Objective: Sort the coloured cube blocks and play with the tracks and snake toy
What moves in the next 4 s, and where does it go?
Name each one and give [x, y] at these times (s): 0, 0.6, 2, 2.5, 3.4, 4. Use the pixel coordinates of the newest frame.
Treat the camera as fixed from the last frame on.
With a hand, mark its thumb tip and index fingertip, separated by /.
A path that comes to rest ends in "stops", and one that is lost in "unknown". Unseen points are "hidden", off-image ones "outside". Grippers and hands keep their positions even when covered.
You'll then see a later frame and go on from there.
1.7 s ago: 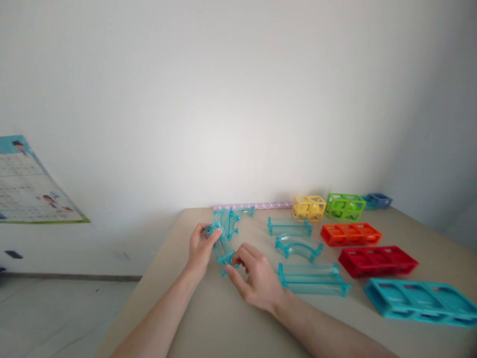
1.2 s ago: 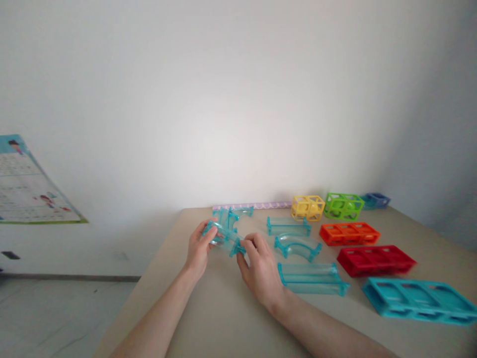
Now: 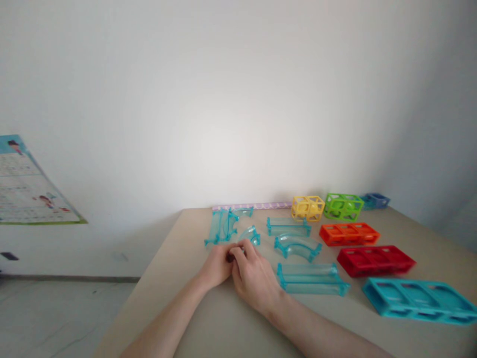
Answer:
curved clear teal track tube: [249, 238] [251, 227] stops
wavy clear teal track half: [215, 227] [219, 222] [207, 221] [209, 213] [197, 216] [232, 222]
wavy clear teal track half: [224, 227] [225, 224] [222, 222] [220, 244] [233, 235] [235, 224]
left hand: [237, 258]/[249, 256] [229, 247]/[230, 227] [203, 227]/[207, 224] [206, 226]/[204, 221] [207, 232]/[205, 225] [232, 239]/[237, 233]
right hand: [239, 263]/[231, 258] [243, 259]/[236, 243] [233, 266]/[227, 241] [229, 267]/[225, 240] [242, 245]/[240, 242] [239, 244]/[240, 229]

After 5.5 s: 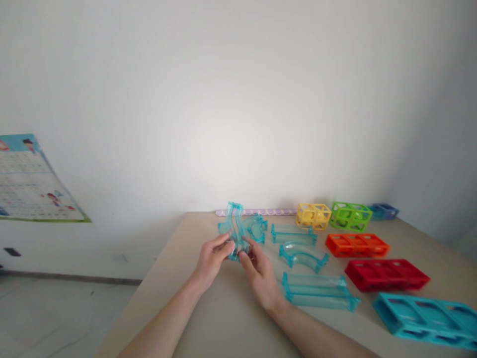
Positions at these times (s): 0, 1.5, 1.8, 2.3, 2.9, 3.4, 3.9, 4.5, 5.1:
wavy clear teal track half: [233, 229] [210, 243] [206, 249] [209, 246] [236, 238] [234, 242] [235, 234] stops
wavy clear teal track half: [238, 231] [217, 241] [213, 245] [214, 243] [239, 236] [235, 241] [237, 233] stops
curved clear teal track half: [224, 230] [233, 230] [226, 233] [211, 240] [192, 248] [183, 251] [183, 251] [179, 251] hidden
curved clear teal track half: [252, 221] [252, 221] [239, 224] [246, 223] [220, 231] [217, 232] [211, 235] [212, 234] [204, 234]
left hand: [234, 243]/[237, 235] [237, 243]/[240, 226] [239, 232]/[241, 234] [249, 229]/[246, 226] [224, 238]/[227, 241] [224, 242]/[233, 232] [230, 248]/[236, 241] [209, 236]/[205, 229] [206, 240]/[199, 238]
right hand: [242, 251]/[242, 239] [231, 270]/[227, 253] [228, 276]/[223, 259] [231, 275]/[225, 259] [241, 253]/[242, 252] [238, 264]/[232, 249] [241, 267]/[233, 245] [239, 270]/[233, 247] [238, 262]/[231, 249]

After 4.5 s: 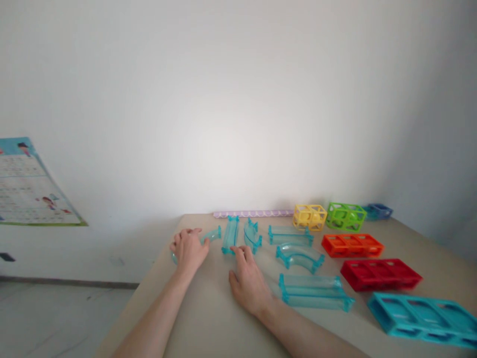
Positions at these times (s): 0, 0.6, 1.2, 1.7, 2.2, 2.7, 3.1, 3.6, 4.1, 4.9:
curved clear teal track half: [176, 255] hidden hidden hidden [191, 262] [191, 262] [212, 275] [219, 270] [227, 256] [226, 259]
curved clear teal track half: [209, 237] [201, 236] [200, 238] [195, 225] [192, 222] [178, 227] [205, 235] [196, 233] [216, 255] [211, 261]
left hand: [206, 238]/[203, 231] [203, 242]/[196, 241] [200, 242]/[195, 243] [196, 232]/[192, 234] [194, 227]/[191, 229] [187, 230]/[191, 234] [217, 238]/[219, 245] [185, 223]/[201, 230] [223, 246]/[220, 256] [221, 248]/[222, 242]
right hand: [236, 272]/[230, 249] [234, 264]/[227, 252] [232, 270]/[223, 262] [224, 293]/[212, 294] [218, 307]/[222, 309] [218, 296]/[212, 275] [213, 304]/[211, 283] [227, 288]/[219, 286] [230, 278]/[224, 272] [235, 271]/[229, 259]

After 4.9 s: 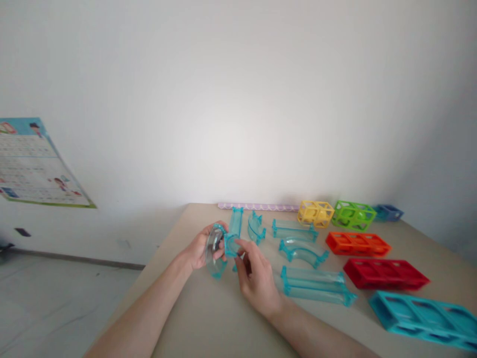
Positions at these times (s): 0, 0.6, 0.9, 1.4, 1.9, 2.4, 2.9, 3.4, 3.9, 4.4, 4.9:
curved clear teal track half: [232, 248] [225, 265] [226, 259] [220, 242] [220, 243] [220, 242] [240, 252] [256, 270] [263, 266] stops
curved clear teal track half: [215, 249] [217, 255] [219, 257] [213, 245] [213, 246] [214, 245] [236, 257] [256, 272] [265, 269] stops
left hand: [226, 236]/[227, 232] [230, 243]/[231, 236] [224, 226]/[231, 234] [212, 215]/[219, 220] [211, 217]/[218, 223] [211, 218]/[217, 222] [217, 240]/[227, 234] [228, 273]/[233, 267] [217, 221]/[220, 213] [228, 213]/[228, 205] [215, 207]/[216, 206]
right hand: [239, 259]/[234, 247] [239, 269]/[232, 275] [240, 268]/[230, 270] [229, 273]/[230, 247] [227, 274]/[231, 248] [229, 273]/[233, 252] [248, 280]/[243, 274] [230, 300]/[216, 297] [217, 305]/[209, 300] [217, 305]/[210, 303] [218, 308]/[214, 307]

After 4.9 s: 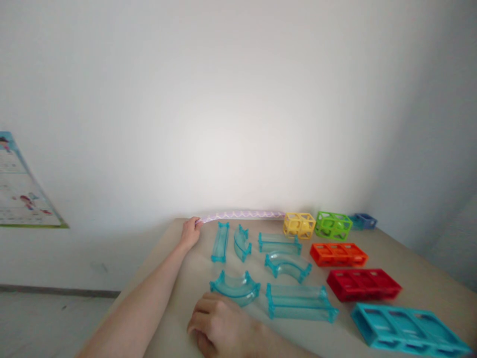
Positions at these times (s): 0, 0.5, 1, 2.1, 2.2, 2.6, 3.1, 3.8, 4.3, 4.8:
purple and white snake toy: [242, 215] [224, 175] [281, 275] [217, 316] [217, 317] [220, 313] [215, 310] [212, 313] [211, 318] [215, 314]
left hand: [201, 222]/[202, 221] [191, 232]/[194, 235] [193, 249]/[200, 251] [199, 256]/[205, 255] [198, 268]/[204, 254] [206, 272]/[206, 251] [202, 261]/[209, 258] [197, 274]/[212, 267] [205, 269]/[220, 261] [200, 273]/[216, 252]
right hand: [199, 339]/[194, 338] [196, 335]/[185, 333] [228, 264]/[193, 302] [215, 277]/[204, 306] [216, 278]/[207, 305] [219, 276]/[211, 299] [217, 275]/[198, 297] [216, 286]/[208, 311] [211, 287]/[206, 317] [216, 284]/[216, 311]

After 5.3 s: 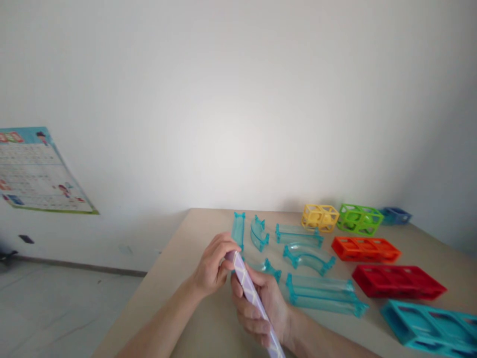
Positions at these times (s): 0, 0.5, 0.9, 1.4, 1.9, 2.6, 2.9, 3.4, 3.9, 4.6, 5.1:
purple and white snake toy: [253, 299] [245, 305] [247, 305] [244, 301] [240, 305] [244, 317] [242, 319] [239, 330] [236, 311] [236, 305] [244, 302]
left hand: [231, 266]/[242, 250] [231, 268]/[240, 266] [230, 267]/[237, 269] [226, 255]/[235, 257] [228, 271]/[238, 266] [218, 281]/[229, 282] [218, 277]/[227, 279] [214, 287]/[224, 297] [222, 266]/[231, 279] [223, 268]/[236, 268] [223, 241]/[233, 251]
right hand: [242, 261]/[237, 290] [232, 279]/[224, 294] [239, 278]/[228, 293] [243, 277]/[227, 291] [243, 276]/[225, 292] [233, 278]/[219, 314] [229, 299]/[217, 312] [234, 305]/[220, 331] [232, 293]/[219, 311] [242, 286]/[223, 300] [243, 271]/[230, 289]

